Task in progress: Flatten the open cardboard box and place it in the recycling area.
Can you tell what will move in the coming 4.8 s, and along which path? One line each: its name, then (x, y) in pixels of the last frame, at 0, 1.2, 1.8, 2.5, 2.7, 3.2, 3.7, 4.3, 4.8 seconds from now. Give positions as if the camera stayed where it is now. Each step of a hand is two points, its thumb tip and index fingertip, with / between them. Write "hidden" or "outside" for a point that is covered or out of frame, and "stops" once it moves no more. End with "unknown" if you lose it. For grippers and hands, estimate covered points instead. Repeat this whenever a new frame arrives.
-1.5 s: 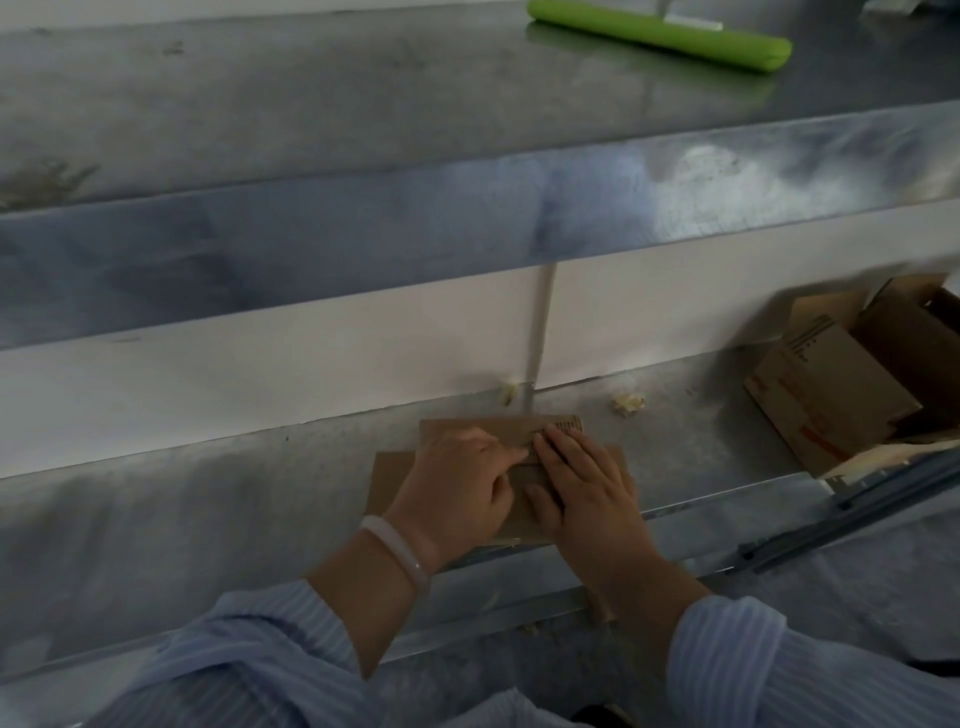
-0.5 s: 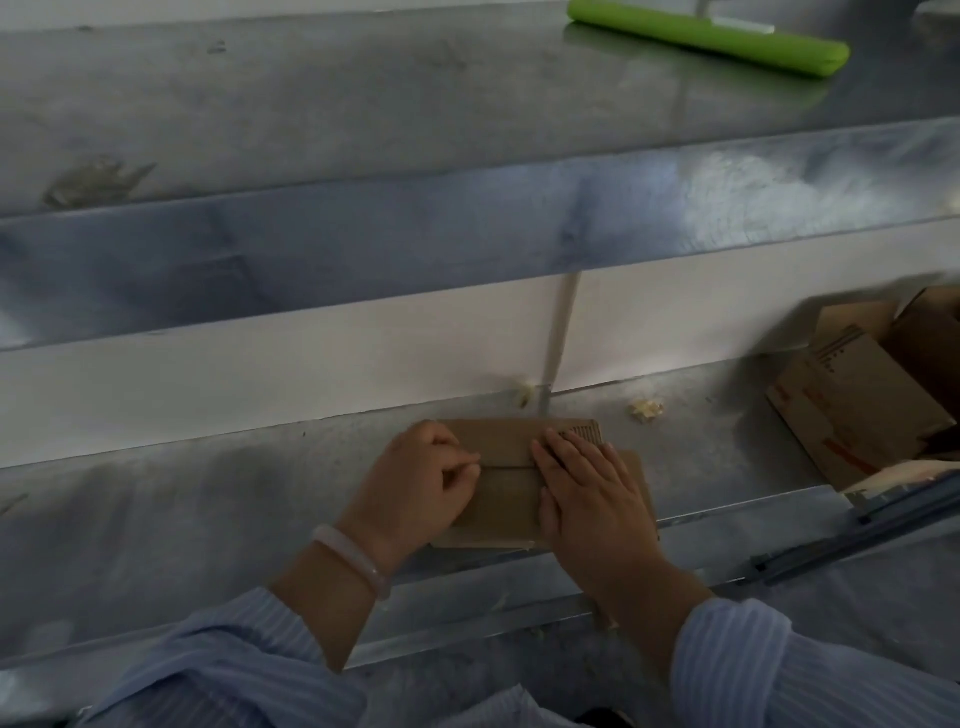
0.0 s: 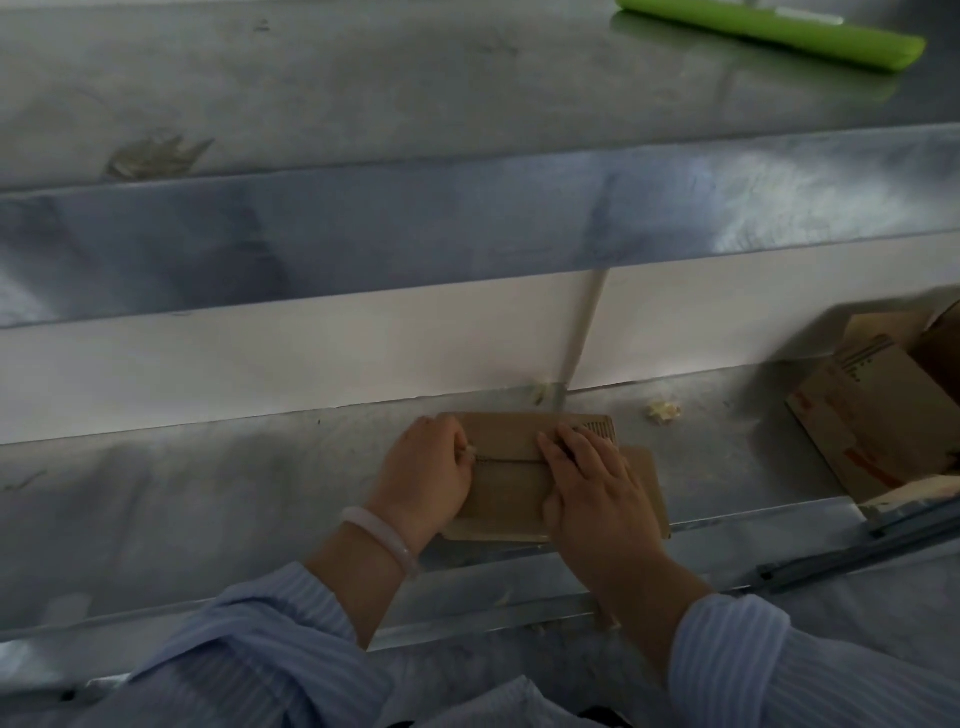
plain brown cardboard box: (528, 477) (522, 468) (523, 469) (523, 470) (523, 468) (525, 469) (531, 467) (544, 467) (524, 466)
small crumpled piece of clear tape: (466, 452) hidden (442, 478) (438, 482) (437, 483) (462, 460) (488, 436) (696, 395) (666, 388)
left hand: (469, 443)/(462, 448) (449, 455)/(444, 446) (435, 489)/(429, 489) (450, 493)/(455, 490) (451, 495)/(425, 473) (377, 470)/(377, 467) (504, 444)/(500, 450) (471, 439)/(485, 412) (425, 430)/(447, 447)
right hand: (554, 487)/(550, 444) (548, 477)/(550, 437) (549, 476)/(550, 435) (551, 477)/(551, 436) (550, 477)/(550, 436) (552, 478)/(552, 436) (530, 469)/(536, 421) (697, 390)/(701, 378) (606, 475)/(594, 464)

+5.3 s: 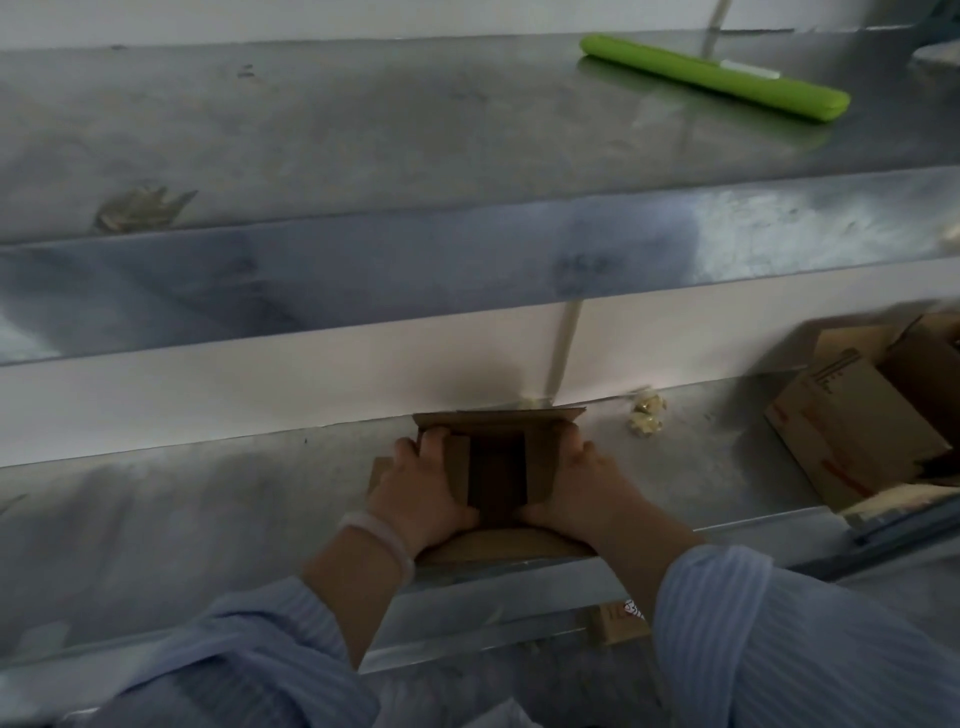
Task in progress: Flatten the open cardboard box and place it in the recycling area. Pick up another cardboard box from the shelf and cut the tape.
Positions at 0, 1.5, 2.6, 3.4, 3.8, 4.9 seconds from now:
plain brown cardboard box: (495, 485) (433, 523) (220, 644) outside outside outside
left hand: (489, 513)/(447, 424) (421, 556)/(404, 496) outside outside outside outside
right hand: (510, 513)/(558, 425) (489, 537)/(494, 490) (347, 588)/(365, 544) outside outside outside/(123, 723)

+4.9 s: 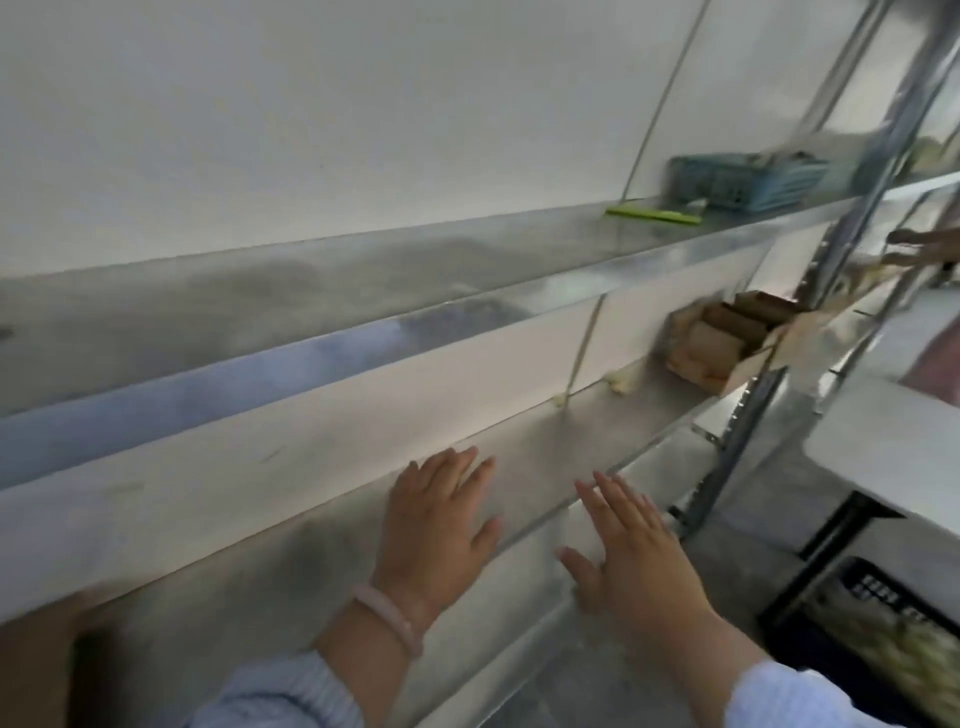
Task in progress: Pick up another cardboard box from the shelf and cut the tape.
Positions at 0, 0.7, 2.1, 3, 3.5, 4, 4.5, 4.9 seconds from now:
small cardboard box with red stripe: (705, 351) (705, 351) (700, 360) (638, 372) (578, 393) (560, 420) stops
left hand: (500, 523)/(493, 472) (755, 404)/(730, 377) (734, 367)/(723, 338) (657, 357)/(625, 359) (577, 387)/(568, 395) (561, 418)/(549, 419) (559, 444)/(556, 439) (555, 443)/(551, 447)
right hand: (561, 543)/(578, 475) (794, 421)/(820, 380) (740, 357)/(728, 353) (680, 386)/(660, 328) (616, 411)/(598, 370) (586, 429)/(564, 416) (584, 432)/(555, 411) (585, 434)/(553, 414)

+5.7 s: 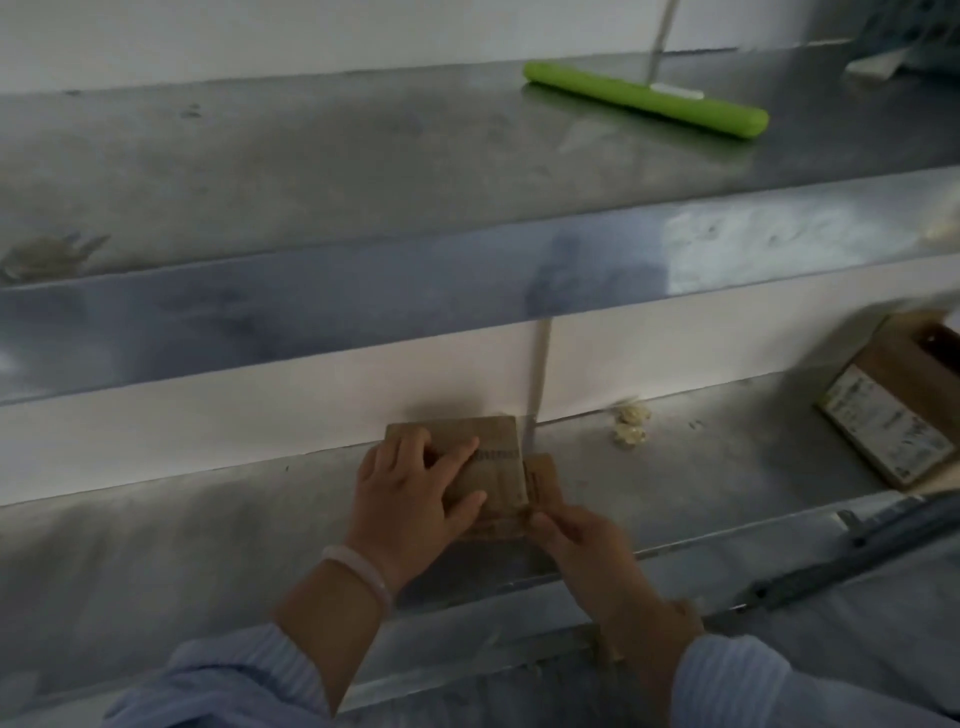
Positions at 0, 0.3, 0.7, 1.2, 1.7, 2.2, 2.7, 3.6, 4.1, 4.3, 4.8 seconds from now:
small cardboard box with red stripe: (462, 477) (460, 480) (455, 491) (449, 498) (468, 505) (464, 509) (461, 513) (452, 516) stops
crumpled strip of clear tape with red marks: hidden hidden hidden hidden (526, 464) (511, 457) (508, 451) (512, 463) (491, 443) (486, 448) (473, 440)
left hand: (477, 492)/(460, 450) (475, 489)/(458, 448) (476, 501)/(455, 460) (480, 501)/(461, 451) (472, 522)/(463, 477) (471, 525)/(465, 478) (470, 530)/(466, 476) (516, 506)/(499, 459) (490, 455)/(477, 480) (487, 458)/(486, 458) (477, 448)/(473, 468)
right hand: (531, 516)/(521, 513) (522, 514)/(516, 501) (528, 515)/(527, 512) (529, 513)/(525, 531) (534, 447)/(532, 460) (523, 452)/(534, 436) (524, 476)/(518, 470) (526, 470)/(525, 472) (535, 456)/(525, 437) (519, 465)/(513, 450) (497, 476)/(500, 435)

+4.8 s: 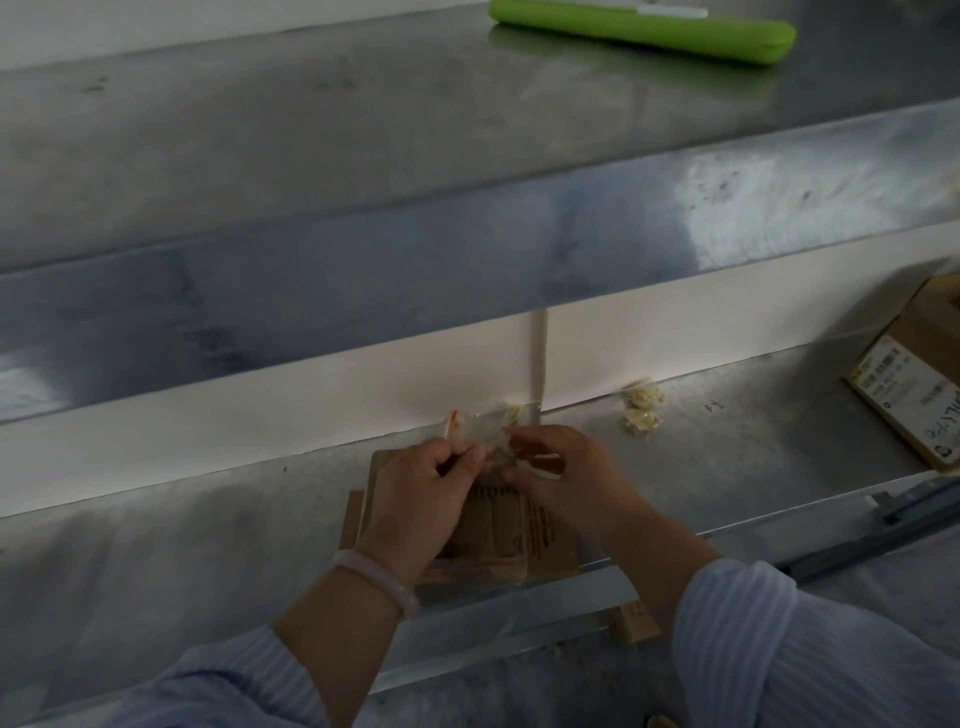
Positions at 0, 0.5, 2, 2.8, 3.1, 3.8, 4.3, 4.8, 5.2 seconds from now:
small cardboard box with red stripe: (454, 516) (457, 516) (462, 517) (429, 523) (419, 520) (417, 513) (426, 504) stops
crumpled strip of clear tape with red marks: (474, 435) (459, 426) (395, 408) (394, 481) (346, 478) (360, 491) (357, 494) (359, 490) (342, 493)
left hand: (478, 444)/(475, 465) (464, 435)/(477, 450) (421, 417)/(449, 405) (395, 496)/(382, 499) (347, 493)/(337, 507) (377, 531)/(351, 520) (354, 505)/(345, 525) (336, 510)/(338, 534) (343, 507)/(336, 527)
right hand: (501, 472)/(502, 428) (511, 467)/(508, 440) (506, 473)/(506, 443) (423, 549)/(443, 476) (417, 557)/(431, 467) (396, 555)/(403, 462) (411, 550)/(426, 499) (414, 547)/(429, 496) (407, 543)/(426, 494)

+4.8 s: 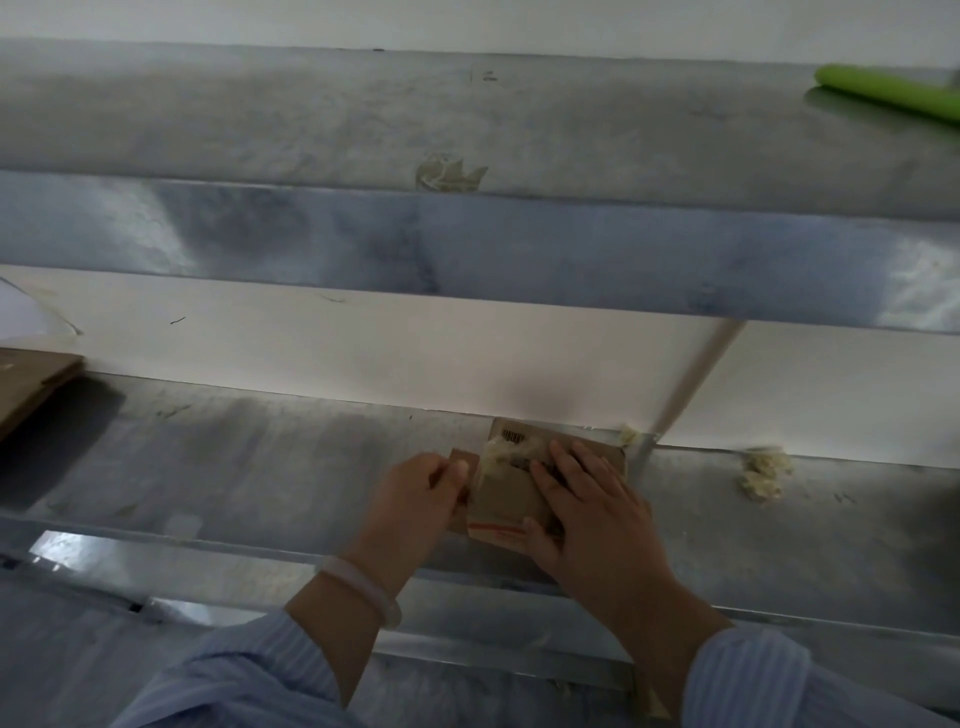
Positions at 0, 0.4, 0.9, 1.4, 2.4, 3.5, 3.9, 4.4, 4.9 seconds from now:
small cardboard box with red stripe: (540, 488) (543, 487) (538, 486) (531, 508) (532, 511) (530, 513) (529, 518) (533, 491) (525, 470)
crumpled strip of clear tape with red marks: (501, 453) (490, 450) (479, 447) (447, 427) (488, 447) (414, 433) (394, 430) (370, 446) (370, 446)
left hand: (470, 464)/(465, 485) (480, 463)/(468, 478) (463, 477)/(458, 484) (399, 442)/(414, 452) (471, 448)/(480, 445) (398, 434)/(409, 428) (397, 434)/(400, 419) (500, 507)/(480, 438) (471, 400)/(462, 419)
right hand: (529, 521)/(544, 482) (525, 514)/(542, 480) (522, 512)/(538, 478) (535, 544)/(531, 501) (534, 552)/(527, 502) (530, 557)/(523, 499) (524, 558)/(522, 487) (553, 530)/(548, 538) (552, 501)/(575, 426)

